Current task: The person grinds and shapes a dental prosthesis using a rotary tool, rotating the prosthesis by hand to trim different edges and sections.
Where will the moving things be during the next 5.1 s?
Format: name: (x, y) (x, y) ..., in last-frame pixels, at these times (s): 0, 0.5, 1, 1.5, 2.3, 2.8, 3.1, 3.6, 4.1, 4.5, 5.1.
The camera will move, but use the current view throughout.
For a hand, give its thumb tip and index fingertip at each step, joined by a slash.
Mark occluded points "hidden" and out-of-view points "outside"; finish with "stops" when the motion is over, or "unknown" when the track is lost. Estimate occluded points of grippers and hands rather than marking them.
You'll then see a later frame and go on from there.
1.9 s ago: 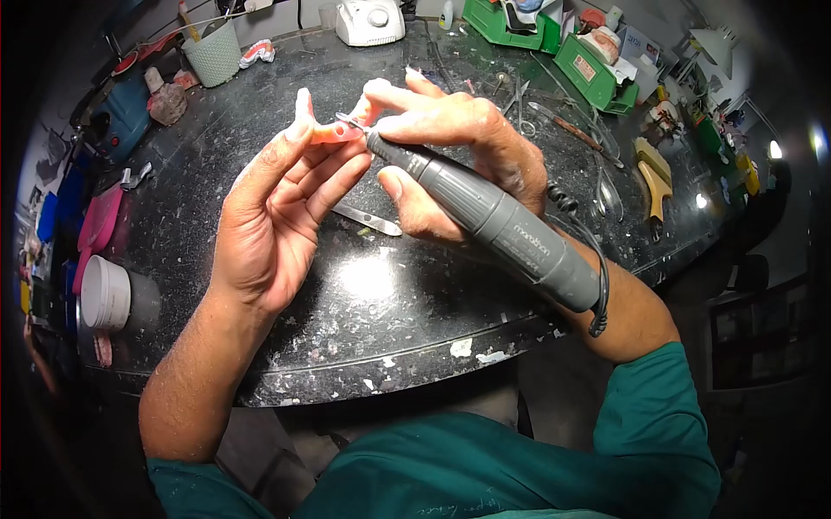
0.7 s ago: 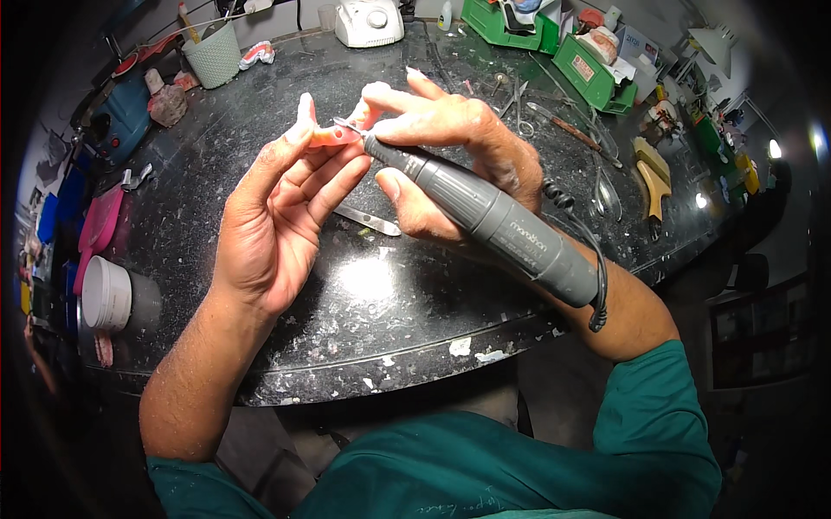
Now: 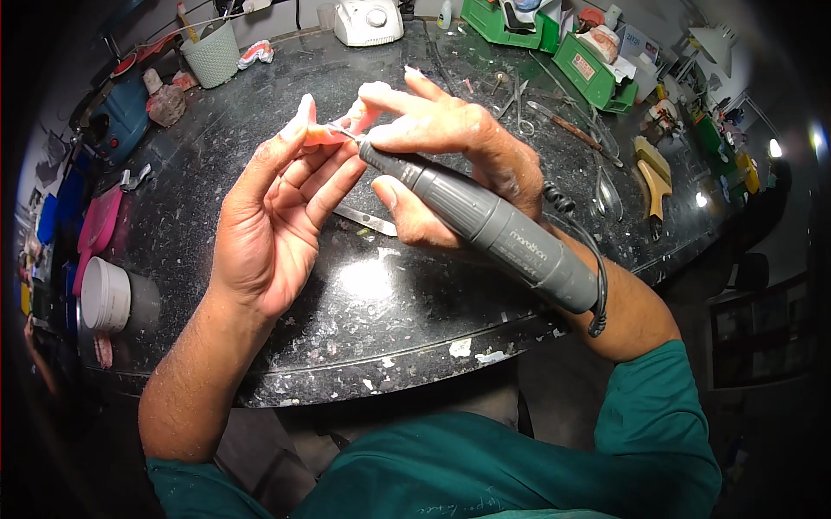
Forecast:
gray rotary handpiece: (483, 219) (482, 220) (479, 224) stops
left hand: (270, 126)/(316, 105) (270, 129)/(315, 105) (263, 127)/(315, 102) (265, 126)/(316, 103) (282, 135)/(308, 115) (285, 138)/(302, 114) (281, 138)/(305, 117) (277, 137)/(312, 123) (266, 135)/(319, 126) (260, 136)/(319, 126) (271, 128)/(319, 126)
right hand: (381, 179)/(385, 129) (382, 186)/(383, 134) (381, 187)/(381, 136) (374, 190)/(380, 146) (395, 175)/(388, 128) (379, 193)/(376, 151) (377, 194)/(376, 157) (379, 188)/(376, 151) (378, 187)/(381, 145) (387, 186)/(383, 132) (386, 185)/(385, 136)

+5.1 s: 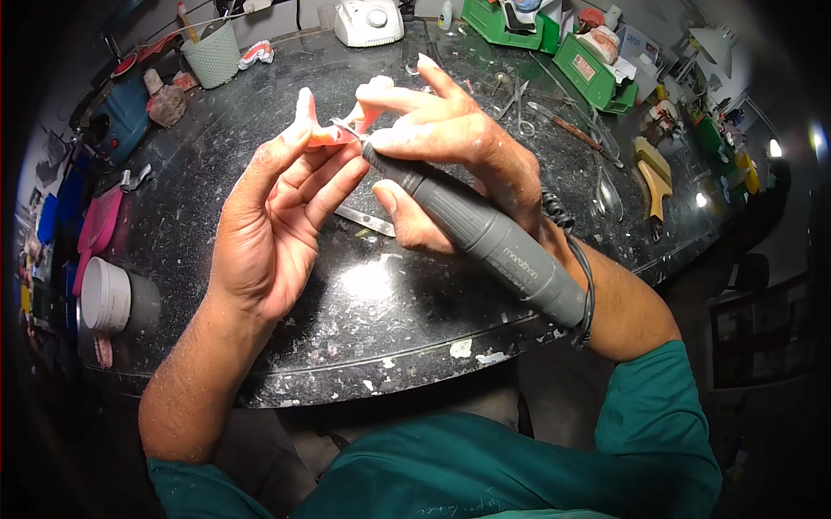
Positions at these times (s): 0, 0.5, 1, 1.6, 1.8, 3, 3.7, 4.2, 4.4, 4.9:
left hand: (271, 129)/(319, 127) (266, 127)/(317, 103) (268, 121)/(316, 105) (274, 121)/(322, 109) (270, 120)/(323, 107) (266, 119)/(320, 109) (256, 124)/(318, 105) (267, 135)/(315, 131) (271, 131)/(320, 127) (271, 127)/(318, 112)
right hand: (386, 186)/(385, 137) (382, 190)/(383, 136) (383, 195)/(381, 140) (386, 193)/(380, 139) (388, 193)/(381, 142) (389, 199)/(379, 152) (386, 196)/(382, 148) (378, 191)/(378, 157) (378, 194)/(381, 159) (383, 191)/(378, 148)

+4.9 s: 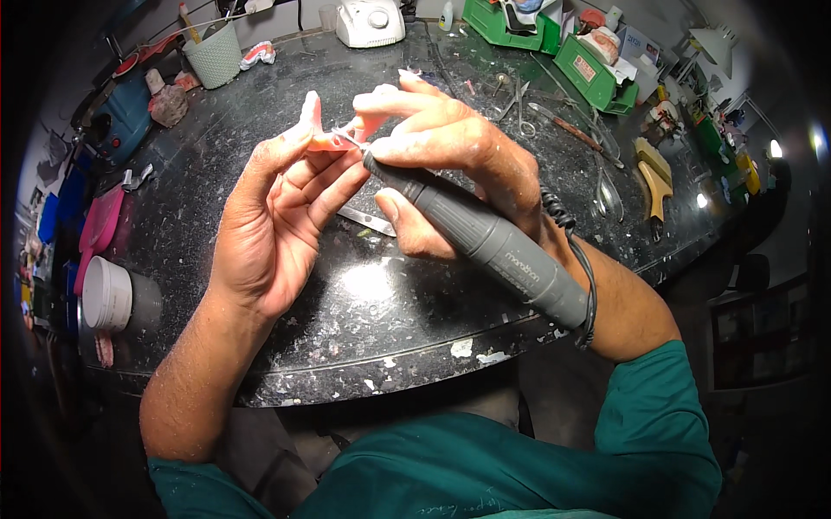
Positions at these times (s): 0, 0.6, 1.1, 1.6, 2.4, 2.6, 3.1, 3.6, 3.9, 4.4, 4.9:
pink dental prosthesis: (334, 140) (330, 138) (335, 138) (322, 153) (325, 157) (328, 155) (329, 149) (339, 141) (360, 115) (342, 125) (334, 131)
gray rotary handpiece: (480, 235) (482, 236) (489, 237) (498, 215) (501, 217) (491, 226) (489, 236) (486, 196) (501, 182) (522, 214) (492, 226)
left hand: (274, 127)/(321, 112) (267, 125)/(321, 107) (271, 118)/(324, 102) (281, 133)/(324, 116) (283, 131)/(330, 119) (279, 129)/(332, 120) (277, 124)/(321, 128) (277, 123)/(328, 109) (301, 144)/(322, 128) (347, 162)/(332, 125) (338, 162)/(328, 128)
right hand: (386, 191)/(381, 148) (386, 197)/(381, 151) (392, 200)/(389, 158) (401, 198)/(388, 149) (395, 209)/(388, 156) (393, 209)/(388, 156) (394, 216)/(380, 165) (380, 169)/(402, 94) (397, 139)/(411, 81) (424, 171)/(399, 108) (384, 204)/(386, 144)

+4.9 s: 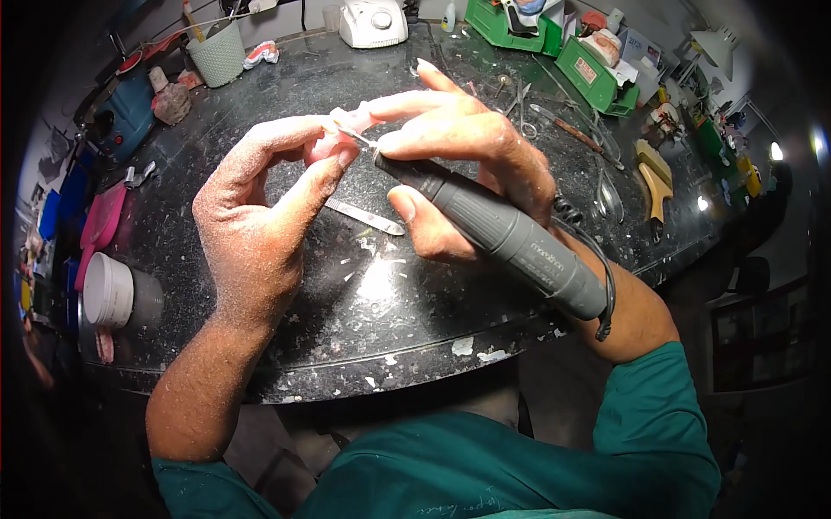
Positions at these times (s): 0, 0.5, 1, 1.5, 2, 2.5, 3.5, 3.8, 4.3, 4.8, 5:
left hand: (341, 161)/(331, 127) (349, 161)/(332, 136) (351, 168)/(340, 139) (355, 167)/(345, 137) (349, 165)/(342, 136) (348, 148)/(351, 125) (347, 153)/(357, 115) stops
right hand: (387, 202)/(390, 143) (389, 202)/(390, 147) (396, 191)/(388, 146) (403, 181)/(395, 136) (401, 184)/(388, 140) (403, 181)/(395, 133) (400, 174)/(402, 122) stops

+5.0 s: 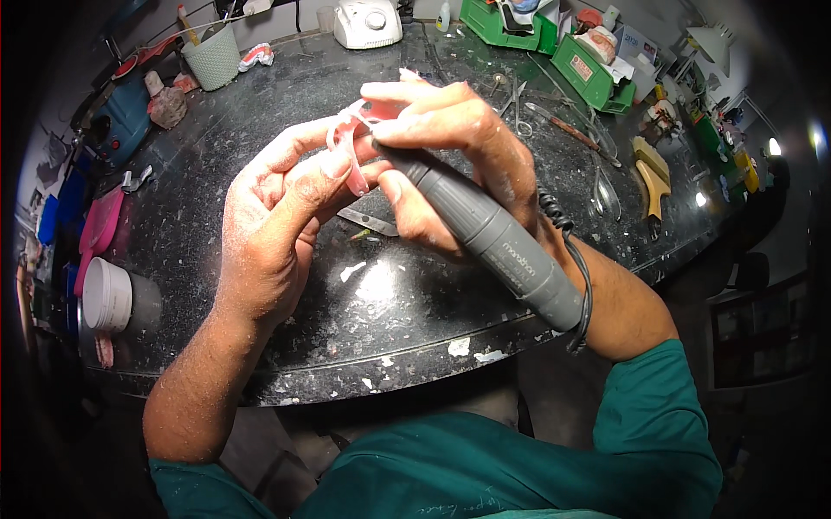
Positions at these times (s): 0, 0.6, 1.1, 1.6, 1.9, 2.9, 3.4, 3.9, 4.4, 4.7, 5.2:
pink dental prosthesis: (344, 127) (344, 127) (343, 126) (343, 127) (344, 125) (346, 128) (342, 127) (350, 131) (357, 122) (342, 127) (329, 144)
gray rotary handpiece: (480, 226) (485, 227) (484, 231) (481, 228) (483, 226) (479, 234) (478, 233) (472, 222) (473, 217) (456, 227) (458, 233)
left hand: (331, 152)/(351, 121) (340, 157)/(350, 117) (342, 158)/(350, 116) (342, 160)/(349, 118) (341, 158)/(344, 116) (343, 159)/(349, 123) (341, 159)/(347, 121) (356, 180)/(341, 127) (350, 159)/(368, 139) (338, 149)/(336, 101) (311, 139)/(334, 94)
right hand: (392, 176)/(389, 126) (397, 168)/(399, 117) (400, 174)/(392, 132) (395, 174)/(387, 133) (392, 184)/(383, 137) (387, 186)/(381, 138) (392, 178)/(387, 131) (366, 192)/(387, 125) (372, 173)/(389, 123) (376, 171)/(367, 142) (381, 176)/(365, 163)

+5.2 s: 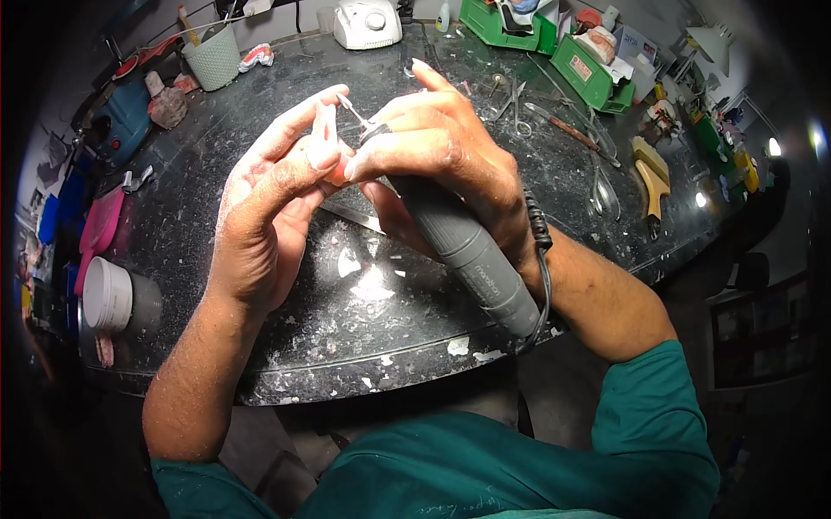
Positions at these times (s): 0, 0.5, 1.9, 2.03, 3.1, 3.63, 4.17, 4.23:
pink dental prosthesis: (328, 145) (346, 117) (361, 117) (361, 116) (366, 126) (364, 130) stops
gray rotary handpiece: (457, 234) (479, 191) (484, 190) (485, 189) (483, 198) stops
left hand: (310, 141)/(333, 96) (276, 128)/(309, 116) (342, 154)/(342, 121) (341, 153)/(343, 120) (340, 145)/(354, 130) (346, 146)/(358, 134) stops
right hand: (380, 176)/(364, 163) (389, 143)/(395, 98) (398, 134)/(407, 85) (399, 134)/(408, 84) (395, 140)/(394, 100) (397, 137)/(393, 103) (398, 142)/(390, 105) (397, 146)/(386, 110)

